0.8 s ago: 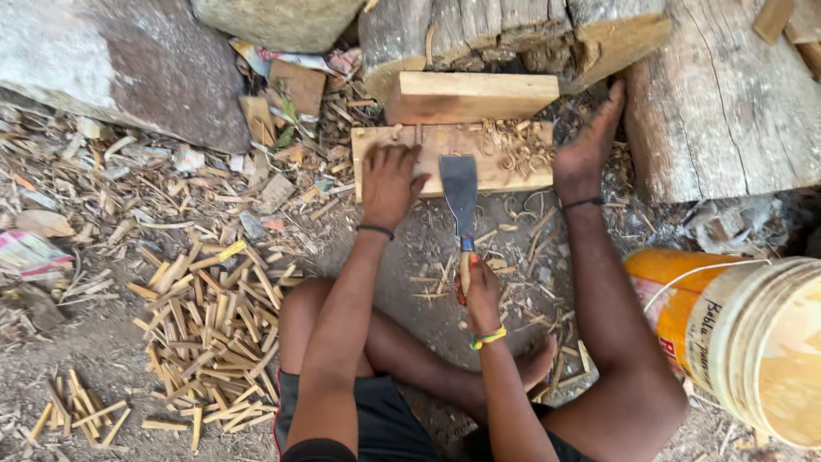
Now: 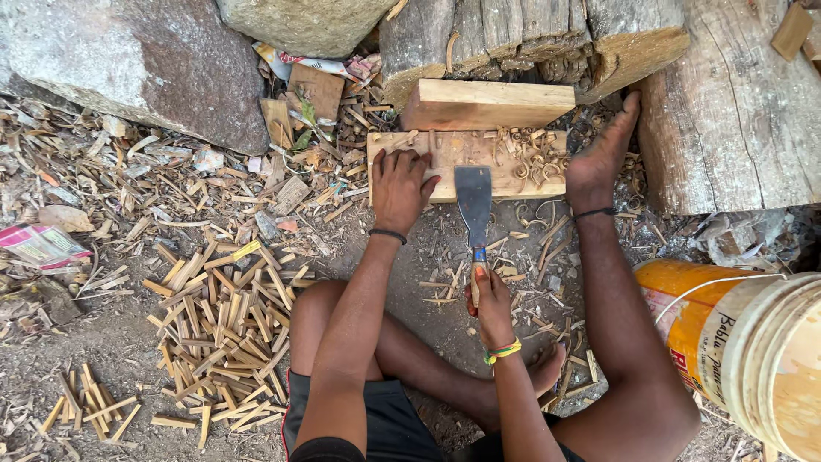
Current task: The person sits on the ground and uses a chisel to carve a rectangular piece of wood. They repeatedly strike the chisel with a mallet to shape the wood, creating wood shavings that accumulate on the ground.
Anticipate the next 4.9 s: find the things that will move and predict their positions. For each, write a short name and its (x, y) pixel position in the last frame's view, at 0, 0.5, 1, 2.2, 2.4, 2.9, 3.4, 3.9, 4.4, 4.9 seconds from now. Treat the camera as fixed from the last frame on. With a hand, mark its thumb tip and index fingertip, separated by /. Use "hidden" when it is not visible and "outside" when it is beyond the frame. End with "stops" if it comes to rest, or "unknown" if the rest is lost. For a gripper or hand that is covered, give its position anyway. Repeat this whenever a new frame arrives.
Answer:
wide-blade chisel with wooden handle: (476, 231) (478, 236) (468, 233) (450, 228) (452, 215) (446, 190) (486, 198) (478, 235) (482, 237) (467, 234)
left hand: (439, 180)/(428, 157) (431, 173)/(419, 157) (507, 239)/(506, 194) (492, 226)/(474, 223) (494, 214)/(475, 211) (490, 186)/(475, 186) (471, 216)/(459, 206) (437, 180)/(431, 152) (435, 174)/(421, 154) (498, 233)/(495, 199)
right hand: (603, 143)/(635, 94) (597, 156)/(636, 97) (601, 140)/(637, 95) (598, 129)/(630, 90) (614, 118)/(637, 96) (592, 134)/(629, 89) (596, 153)/(636, 94) (601, 149)/(636, 94) (603, 151)/(641, 94) (612, 133)/(640, 94)

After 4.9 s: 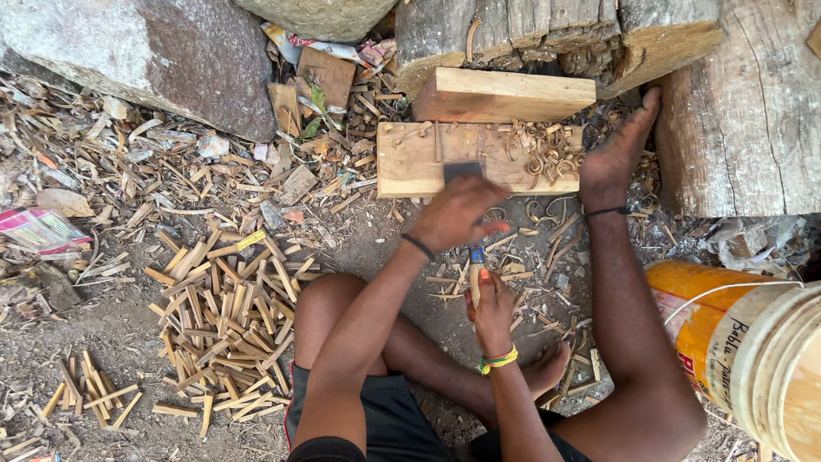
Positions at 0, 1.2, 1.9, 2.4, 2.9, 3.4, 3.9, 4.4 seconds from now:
wide-blade chisel with wooden handle: (472, 228) (458, 220) (455, 192) (495, 232) (498, 236) (481, 235) (466, 232) (461, 227)
left hand: (506, 229)/(504, 195) (499, 222)/(482, 218) (487, 197)/(468, 200) (438, 175)/(428, 144) (440, 175)/(428, 153) (488, 209)/(476, 166) (511, 236)/(493, 228) (502, 225)/(483, 223)
right hand: (624, 130)/(656, 91) (604, 141)/(650, 87) (614, 126)/(648, 81) (620, 141)/(657, 98) (616, 148)/(656, 98) (611, 144)/(651, 94) (623, 126)/(651, 91) (610, 136)/(647, 94)

